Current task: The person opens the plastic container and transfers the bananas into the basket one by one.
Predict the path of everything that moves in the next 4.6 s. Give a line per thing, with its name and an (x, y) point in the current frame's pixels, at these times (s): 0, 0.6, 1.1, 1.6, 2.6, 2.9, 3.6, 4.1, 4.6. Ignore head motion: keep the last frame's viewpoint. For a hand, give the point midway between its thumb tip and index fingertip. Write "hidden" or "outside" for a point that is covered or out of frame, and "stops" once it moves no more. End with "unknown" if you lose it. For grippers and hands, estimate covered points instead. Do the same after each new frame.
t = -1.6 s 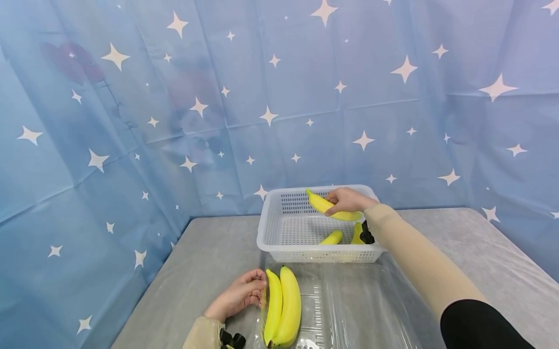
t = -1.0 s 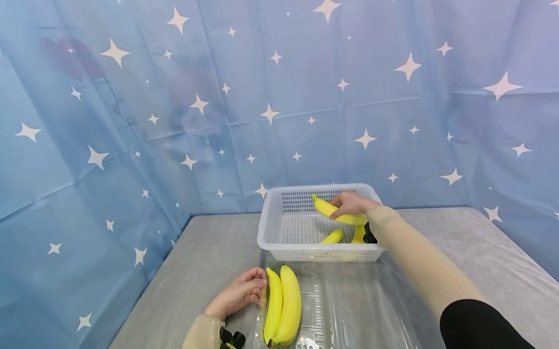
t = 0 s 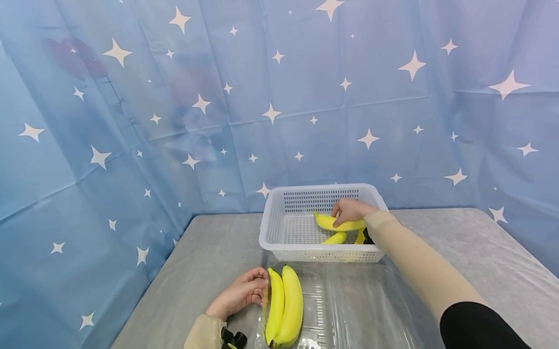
right hand: (340, 222) (339, 221) (344, 215) (344, 207) (309, 258) (303, 280) (299, 308) (302, 315) (304, 319)

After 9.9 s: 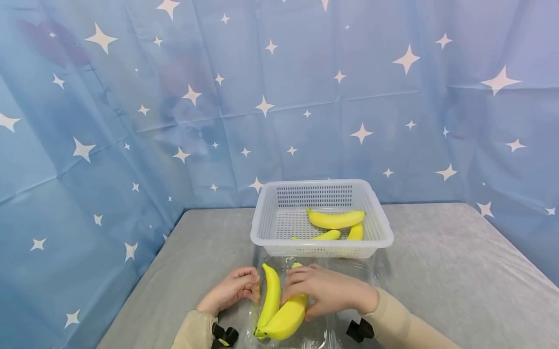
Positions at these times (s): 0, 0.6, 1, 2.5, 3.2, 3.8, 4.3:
yellow banana: (296, 304) (300, 301) (300, 299) (294, 289) (292, 283) (292, 277) (292, 273)
right hand: (300, 312) (305, 308) (305, 306) (299, 297) (298, 291) (298, 285) (298, 281)

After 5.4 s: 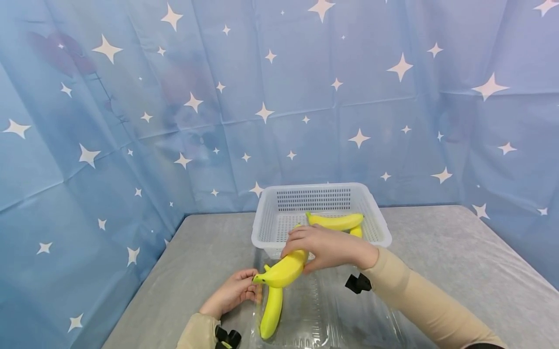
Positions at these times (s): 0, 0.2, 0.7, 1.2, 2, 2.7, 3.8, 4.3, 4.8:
yellow banana: (295, 260) (296, 256) (298, 248) (297, 241) (299, 231) (297, 230) (298, 220) (297, 215) (296, 213)
right hand: (299, 267) (300, 263) (303, 254) (303, 247) (306, 235) (303, 233) (303, 224) (302, 219) (301, 215)

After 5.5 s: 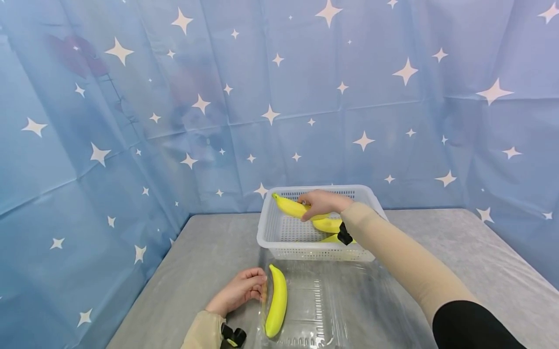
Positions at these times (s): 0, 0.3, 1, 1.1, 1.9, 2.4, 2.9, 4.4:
yellow banana: (302, 211) (303, 213) (307, 214) (309, 215) (306, 219) (308, 226) stops
right hand: (305, 214) (306, 215) (310, 218) (310, 218) (311, 222) (312, 227) (314, 227) (302, 220)

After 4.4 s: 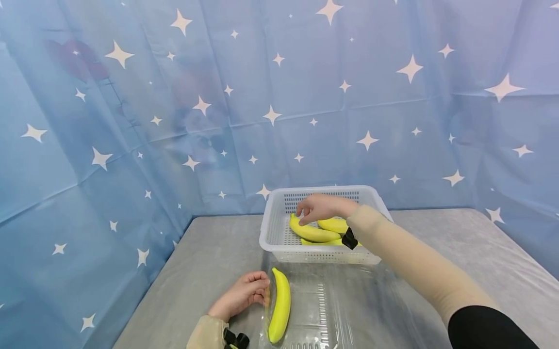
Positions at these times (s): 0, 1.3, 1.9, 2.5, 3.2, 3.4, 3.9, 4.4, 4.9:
yellow banana: (282, 305) (282, 305) (283, 308) (290, 310) (289, 307) (290, 306) (289, 301) (290, 299) (291, 296)
right hand: (305, 222) (288, 314) (288, 319) (293, 320) (294, 317) (295, 315) (294, 310) stops

